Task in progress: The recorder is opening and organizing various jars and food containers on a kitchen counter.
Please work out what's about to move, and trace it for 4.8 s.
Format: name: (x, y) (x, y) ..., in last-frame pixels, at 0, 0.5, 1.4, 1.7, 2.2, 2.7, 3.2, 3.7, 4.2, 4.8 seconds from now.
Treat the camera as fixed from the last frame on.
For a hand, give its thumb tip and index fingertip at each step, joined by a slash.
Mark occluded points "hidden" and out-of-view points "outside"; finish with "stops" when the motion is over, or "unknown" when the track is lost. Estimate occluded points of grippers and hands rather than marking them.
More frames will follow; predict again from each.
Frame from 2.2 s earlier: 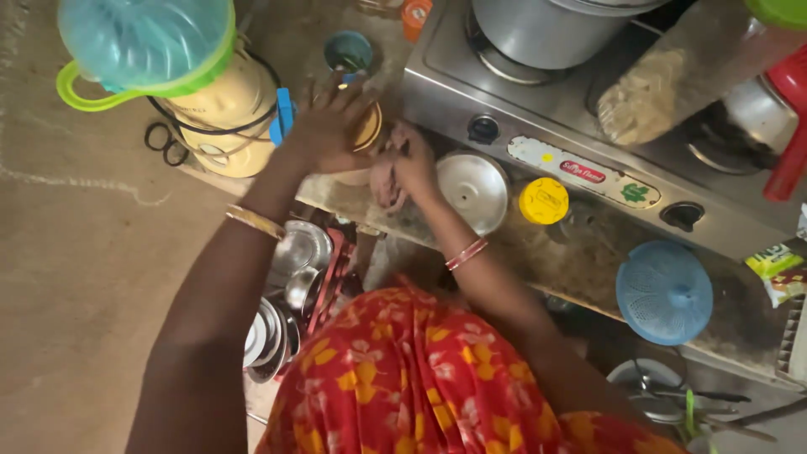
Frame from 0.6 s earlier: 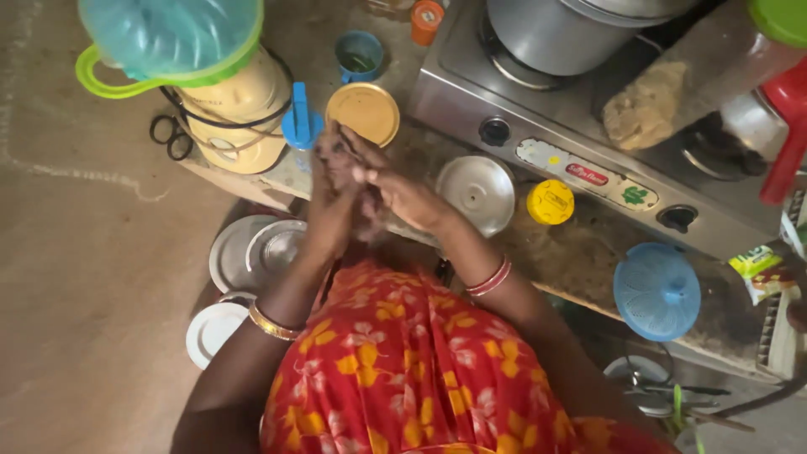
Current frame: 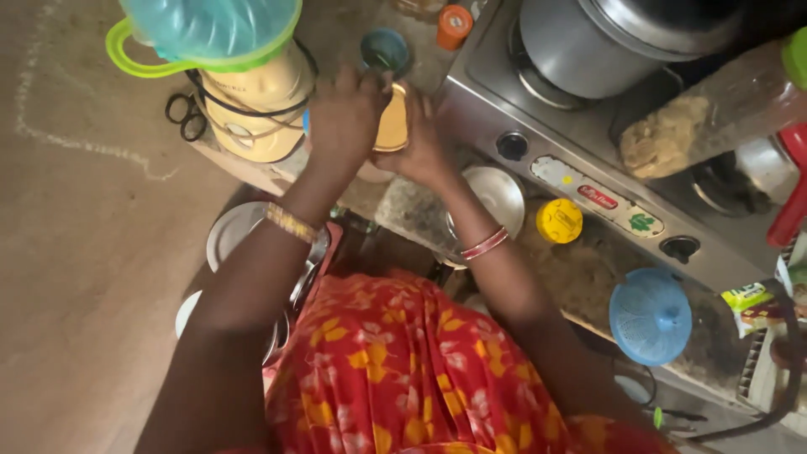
jar with golden lid: (382, 129) (405, 117) outside (300, 15) stops
pink patterned cloth: (359, 88) (361, 172) (358, 64) (376, 54) (370, 50) (350, 71) (341, 126) (447, 137) (393, 153) (407, 114)
blue and white curd tub: hidden hidden outside outside outside outside (408, 132) (399, 149) (389, 142) (383, 146)
left hand: (387, 98)/(373, 86) (369, 160)/(363, 138) (343, 31)/(355, 34) (364, 24)/(371, 19) (355, 13)/outside (329, 39)/(338, 17) (311, 95)/(328, 65) (386, 151)/(392, 125) (395, 180)/(341, 118) (403, 188)/(333, 115)
right hand: (372, 156)/(399, 79) (386, 140)/(392, 62) outside outside outside outside (415, 183)/(407, 161) (441, 163)/(452, 120) (380, 174)/(370, 159) (388, 140)/(379, 125)

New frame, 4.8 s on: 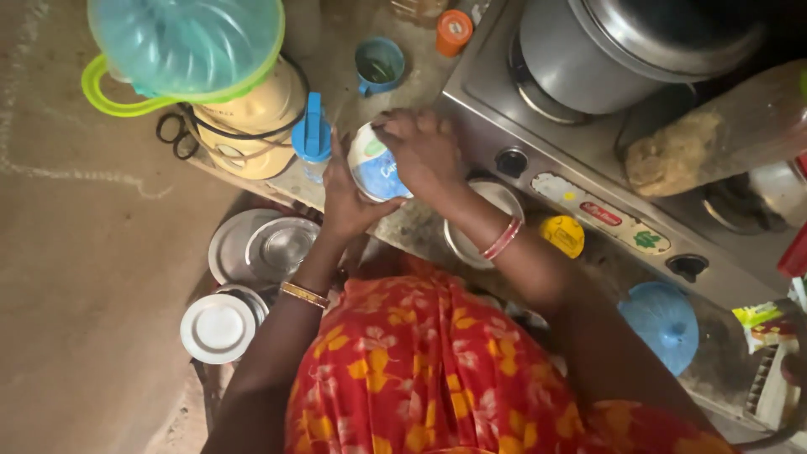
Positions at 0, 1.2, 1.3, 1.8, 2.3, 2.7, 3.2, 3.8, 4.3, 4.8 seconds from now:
pink patterned cloth: (406, 126) (389, 148) (403, 132) (389, 149) (392, 159) (397, 166) (399, 132) (405, 160) (406, 132) (409, 151)
blue and white curd tub: (382, 161) (393, 165) (389, 175) (393, 169) (396, 166) (400, 165) (394, 165) (401, 154) (408, 169) (408, 160)
small clear bottle with blue lid: (313, 144) (313, 144) (313, 144) (347, 125) stops
left hand: (403, 201)/(330, 128) (403, 213)/(349, 144) (402, 209)/(348, 141) (401, 214)/(347, 138) (413, 208)/(347, 132) (406, 213)/(360, 126) (409, 203)/(357, 128) (412, 203)/(359, 129) (422, 195)/(377, 125) (406, 168)/(428, 149)
right hand: (387, 153)/(377, 137) (387, 175)/(371, 172) (380, 166)/(366, 156) (391, 179)/(368, 172) (386, 181)/(370, 171) (397, 189)/(377, 181) (388, 154)/(377, 140) (400, 178)/(388, 158) (401, 159)/(392, 144) (406, 212)/(394, 193)

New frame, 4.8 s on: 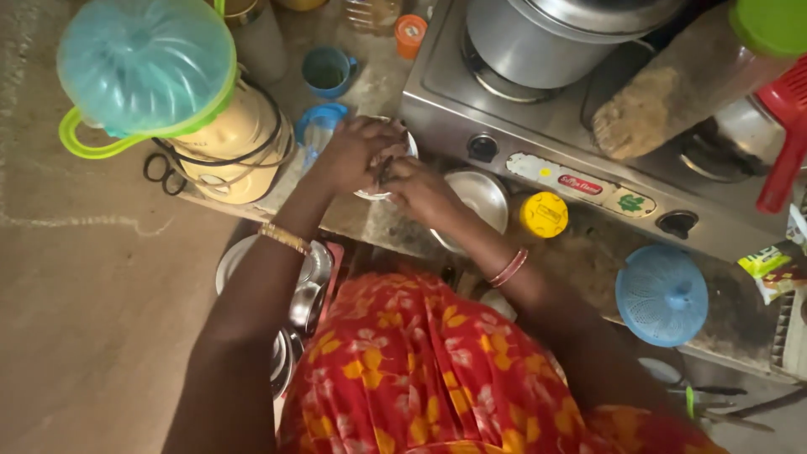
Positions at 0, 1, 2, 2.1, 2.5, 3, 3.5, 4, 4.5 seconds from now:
pink patterned cloth: (385, 151) (389, 156) (368, 142) (374, 154) (350, 163) (327, 168) (446, 136) (412, 133) (388, 127)
blue and white curd tub: (382, 159) (382, 150) (378, 161) (378, 163) (374, 164) (367, 159) (359, 167) (391, 173) (372, 158)
left hand: (385, 168)/(402, 146) (390, 170)/(401, 150) (371, 163)/(385, 133) (372, 173)/(383, 134) (338, 185)/(365, 183) (322, 174)/(324, 152) (402, 189)/(384, 131) (389, 182)/(374, 135) (371, 175)/(351, 126)
right hand: (392, 210)/(376, 193) (389, 194)/(379, 184) (400, 154)/(394, 145) (400, 135)/(398, 120) (399, 140)/(400, 134) (397, 152)/(395, 138) (441, 125)/(438, 104) (405, 144)/(406, 113) (388, 151)/(372, 121)

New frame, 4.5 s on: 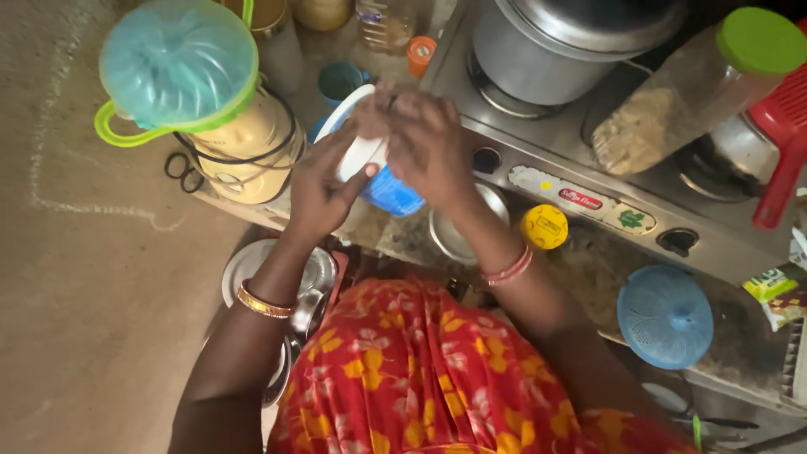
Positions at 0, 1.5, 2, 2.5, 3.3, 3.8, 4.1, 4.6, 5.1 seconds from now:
pink patterned cloth: (391, 124) (424, 124) (412, 134) (406, 120) (429, 125) (440, 174) (409, 128) (425, 141) (439, 133)
blue and white curd tub: (376, 154) (367, 134) (360, 133) (362, 119) (366, 103) (371, 126) (344, 110) (342, 93) (371, 104)
left hand: (374, 170)/(357, 123) (365, 155)/(330, 135) (357, 156)/(317, 138) (355, 149)/(316, 129) (369, 122)/(321, 107) (354, 126)/(293, 61) (324, 129)/(282, 82) (332, 124)/(276, 80) (385, 137)/(321, 81)
right hand: (391, 147)/(376, 118) (419, 138)/(408, 99) (413, 157)/(400, 123) (406, 153)/(388, 128) (421, 150)/(413, 118) (431, 139)/(424, 121) (409, 170)/(391, 144) (425, 149)/(415, 140) (430, 159)/(419, 128)

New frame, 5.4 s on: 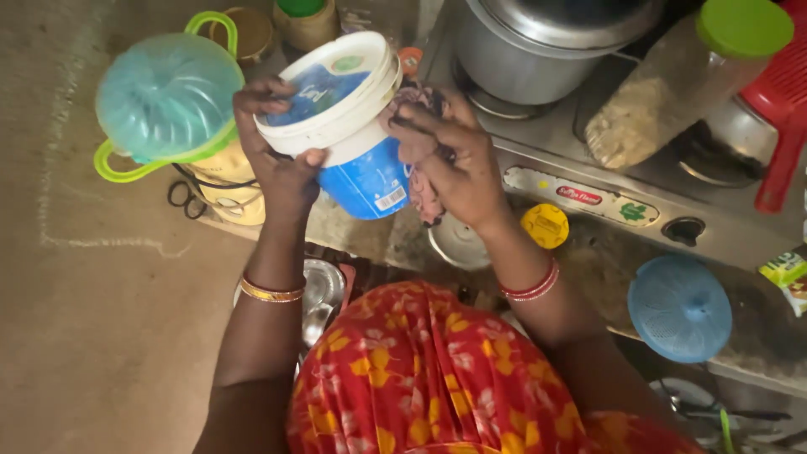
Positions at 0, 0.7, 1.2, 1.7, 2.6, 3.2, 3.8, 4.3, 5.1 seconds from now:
pink patterned cloth: (416, 145) (468, 139) (387, 165) (373, 178) (377, 175) (375, 181) (379, 176) (385, 187) (414, 151)
blue and white curd tub: (345, 124) (376, 153) (374, 180) (373, 185) (377, 185) (379, 186) (383, 187) (387, 191) (369, 177)
left hand: (326, 153)/(281, 111) (395, 194)/(357, 159) (393, 219)/(330, 154) (392, 221)/(334, 159) (395, 221)/(330, 151) (393, 227)/(339, 157) (395, 227)/(346, 154) (397, 225)/(348, 159) (399, 205)/(359, 154)
right hand: (409, 151)/(397, 120) (470, 122)/(464, 113) (376, 184)/(358, 173) (366, 189)/(351, 186) (376, 195)/(359, 192) (378, 203)/(363, 205) (381, 197)/(362, 204) (383, 206)/(370, 199) (419, 142)/(405, 129)

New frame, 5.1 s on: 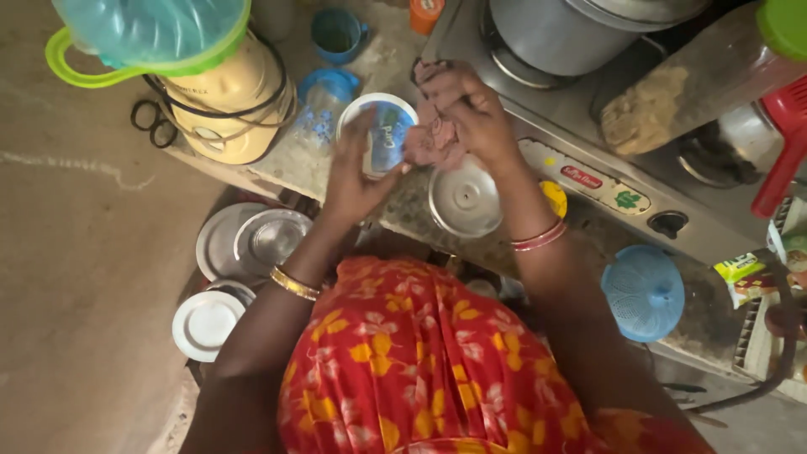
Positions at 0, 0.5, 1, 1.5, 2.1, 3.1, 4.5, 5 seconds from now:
pink patterned cloth: (435, 116) (390, 125) (373, 148) (392, 115) (409, 130) (374, 130) (525, 51) (455, 80)
yellowish jar with green lid: hidden hidden hidden hidden hidden outside (365, 50) (368, 102)
left hand: (405, 172)/(372, 108) (379, 138)/(359, 82) (391, 181)/(336, 96) (391, 181)/(337, 100) (391, 185)/(344, 102) outside (313, 40)/(314, 27) (322, 96)/(320, 57)
right hand: (442, 107)/(430, 88) (400, 138)/(398, 94) (385, 168)/(363, 160) (381, 132)/(364, 112) (389, 150)/(370, 139) (362, 165)/(355, 123) outside (456, 98)/(446, 58)

